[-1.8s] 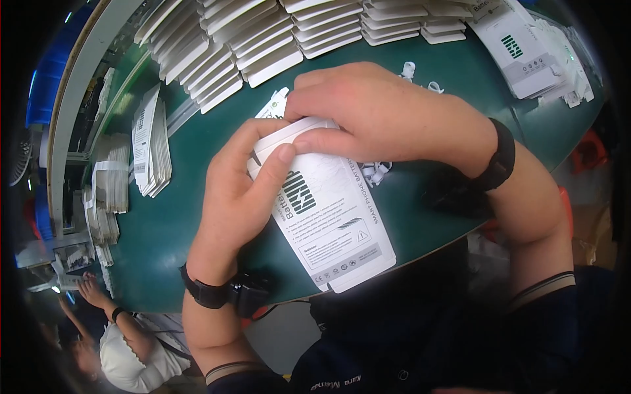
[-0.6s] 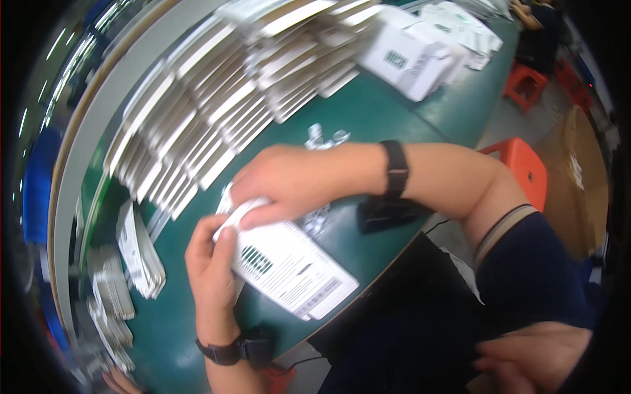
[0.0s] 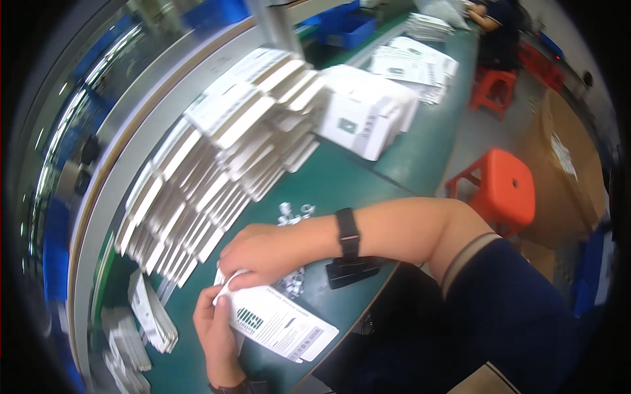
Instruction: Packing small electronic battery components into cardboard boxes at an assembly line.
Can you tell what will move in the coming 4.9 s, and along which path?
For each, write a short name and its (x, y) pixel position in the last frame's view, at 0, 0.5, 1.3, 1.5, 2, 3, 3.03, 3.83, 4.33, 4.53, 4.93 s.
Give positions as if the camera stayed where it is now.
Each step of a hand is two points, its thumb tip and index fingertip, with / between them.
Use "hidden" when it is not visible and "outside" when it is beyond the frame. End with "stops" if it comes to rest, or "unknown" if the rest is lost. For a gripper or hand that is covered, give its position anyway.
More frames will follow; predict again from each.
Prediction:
flat white battery box with green logo: (273, 321) (288, 313) (291, 303) (293, 304) (289, 307) (271, 315) (273, 314) (280, 313) (282, 300) (280, 289) (286, 270)
small stack of flat white battery boxes: (209, 329) (209, 329) (209, 329) (209, 329) (209, 329) (209, 329) (209, 329) (209, 329) (209, 329) (209, 329) (231, 300)
left hand: (222, 297)/(225, 288) (246, 283)/(252, 276) (249, 276)/(253, 269) (251, 276)/(253, 268) (251, 278)/(252, 270) (229, 293)/(235, 285) (228, 293)/(235, 285) (235, 291)/(232, 280) (237, 294)/(225, 277) (236, 291)/(219, 270) (265, 302)/(228, 266)
right hand: (239, 288)/(237, 277) (258, 274)/(256, 269) (259, 266)/(257, 263) (260, 265)/(257, 262) (257, 269)/(255, 264) (242, 286)/(243, 278) (243, 286)/(243, 278) (247, 283)/(242, 272) (241, 264)/(240, 259) (240, 253)/(239, 250) (245, 231)/(246, 232)

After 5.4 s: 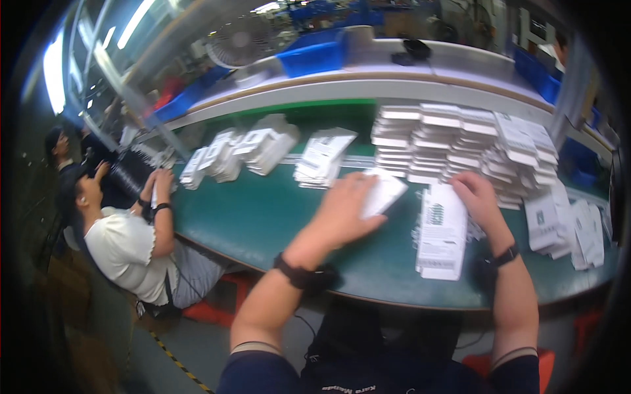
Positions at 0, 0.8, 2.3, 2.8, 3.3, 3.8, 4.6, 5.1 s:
flat white battery box with green logo: (443, 230) (373, 221) hidden hidden hidden hidden hidden hidden
small stack of flat white battery boxes: (375, 195) (321, 218) hidden hidden hidden hidden hidden hidden
left hand: (377, 218)/(372, 179) (350, 228)/(345, 201) (512, 165)/(513, 129) (522, 164)/(516, 127) (520, 164)/(510, 123) (530, 193)/(526, 150) (530, 174)/(519, 134) (534, 192)/(525, 155)
right hand: (454, 185)/(450, 185) (432, 199)/(426, 191) (452, 127)/(467, 71) (432, 141)/(439, 86) (424, 122)/(437, 75) (437, 108)/(468, 64) (434, 116)/(461, 70) (445, 127)/(465, 69)

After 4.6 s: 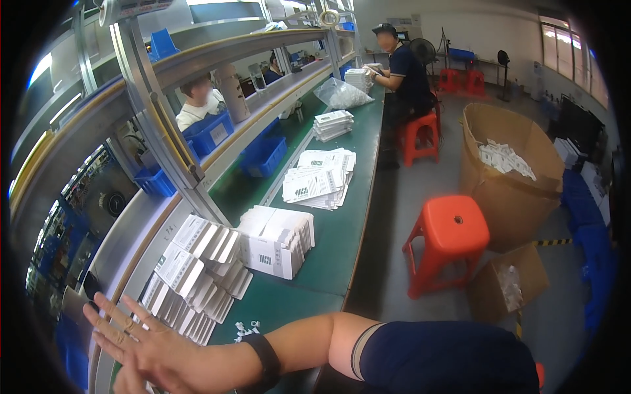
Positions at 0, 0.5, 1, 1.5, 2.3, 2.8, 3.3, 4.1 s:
left hand: (160, 360)/(129, 351) (175, 364)/(144, 357) (167, 376)/(129, 365) (178, 379)/(142, 370) (169, 381)/(133, 368) (164, 381)/(117, 368) (135, 380)/(89, 345) (150, 371)/(100, 328)
right hand: (125, 363)/(92, 328) (131, 373)/(91, 326) (122, 366)/(86, 321) (134, 393)/(83, 333) (134, 393)/(81, 332) (132, 391)/(77, 345) (133, 389)/(84, 360) (139, 363)/(93, 347)

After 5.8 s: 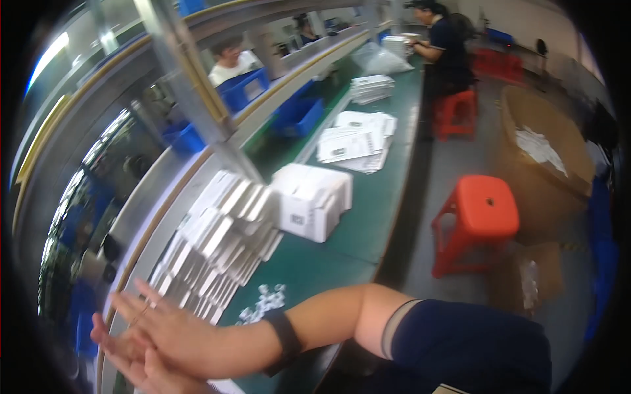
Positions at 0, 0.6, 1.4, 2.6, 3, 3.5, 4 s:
left hand: (153, 342)/(105, 308) (169, 335)/(115, 290) (164, 332)/(122, 291) (165, 321)/(120, 294) (139, 335)/(109, 309) (148, 352)/(108, 324) (145, 349)/(105, 326)
right hand: (148, 353)/(119, 326) (163, 326)/(109, 307) (169, 332)/(120, 307) (171, 329)/(138, 308) (149, 352)/(105, 333) (149, 364)/(110, 343) (140, 347)/(123, 324)

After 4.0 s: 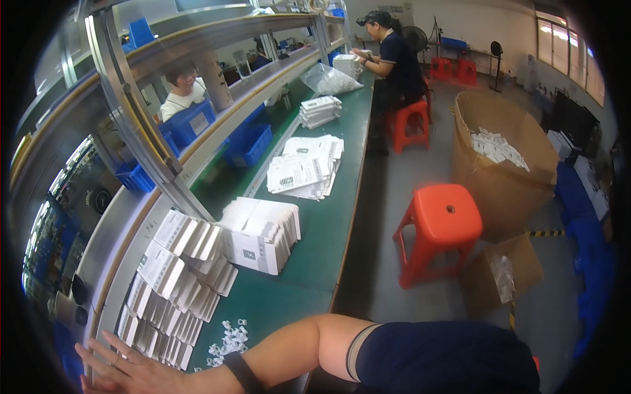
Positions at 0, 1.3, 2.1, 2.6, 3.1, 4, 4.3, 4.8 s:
right hand: (120, 393)/(99, 372) outside/(95, 383) unknown

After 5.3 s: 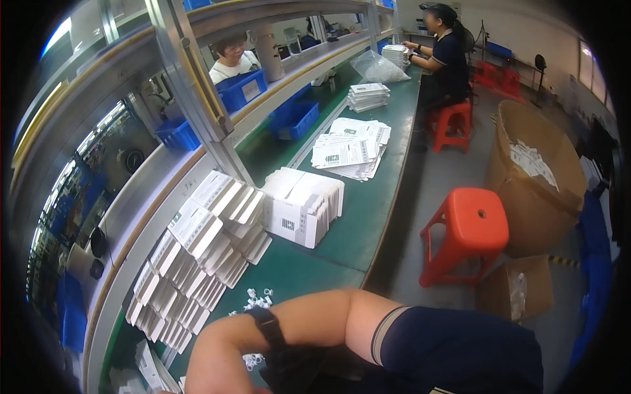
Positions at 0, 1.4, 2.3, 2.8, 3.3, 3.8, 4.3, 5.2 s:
right hand: outside outside (352, 162)/(362, 53) (447, 144)/(503, 31) (545, 142)/(590, 122) (534, 153)/(572, 129) (535, 127)/(575, 112) (450, 256)/(453, 233)

